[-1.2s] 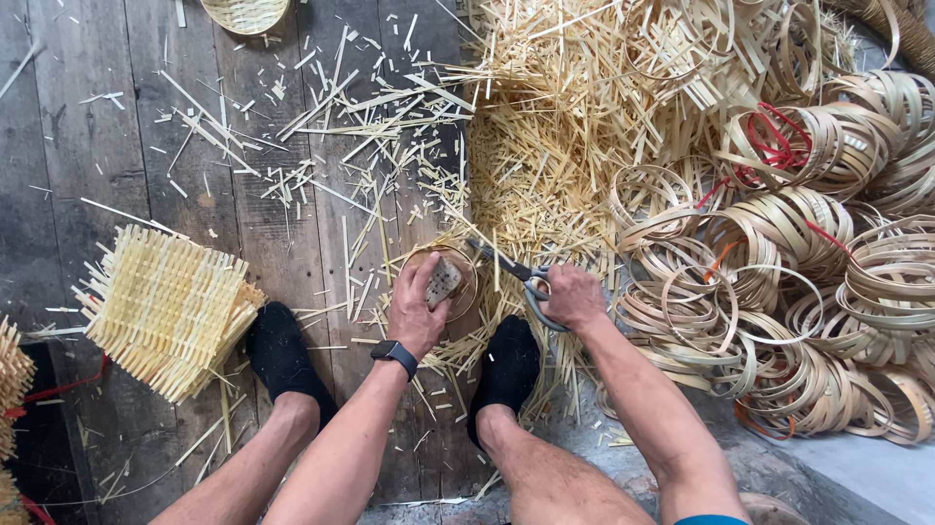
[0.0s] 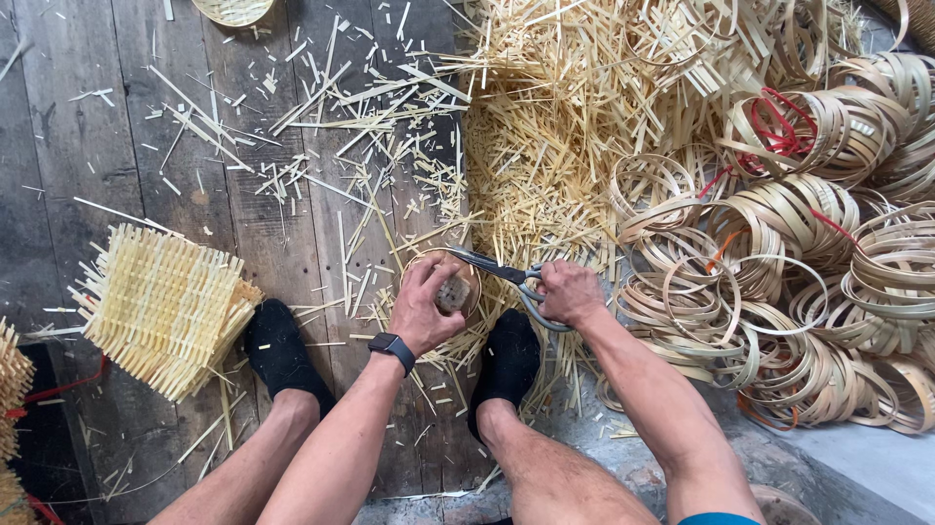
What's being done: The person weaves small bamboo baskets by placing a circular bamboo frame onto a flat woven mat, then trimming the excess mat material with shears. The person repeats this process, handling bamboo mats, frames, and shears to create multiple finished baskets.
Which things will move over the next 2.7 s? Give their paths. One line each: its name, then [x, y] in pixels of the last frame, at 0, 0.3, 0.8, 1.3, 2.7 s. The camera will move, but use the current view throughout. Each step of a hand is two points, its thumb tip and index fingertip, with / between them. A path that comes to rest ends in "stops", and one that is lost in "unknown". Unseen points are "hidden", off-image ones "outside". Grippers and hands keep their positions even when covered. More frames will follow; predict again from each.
metal shears with grey handles: [519, 279] [534, 265] [543, 252] stops
round wooden press with block handle: [449, 290] [446, 290] [452, 309] [441, 306] [454, 303]
small round woven bamboo basket: [443, 289] [441, 287] [453, 284] [442, 300] [419, 290]
left hand: [455, 315]/[454, 267] [454, 309]/[447, 261] [431, 272]/[433, 261] [412, 275]/[416, 272] [397, 266]/[405, 268]
right hand: [546, 284]/[555, 283] [541, 283]/[568, 269] [482, 289]/[486, 267] [475, 294]/[473, 292] [458, 310]/[463, 292]

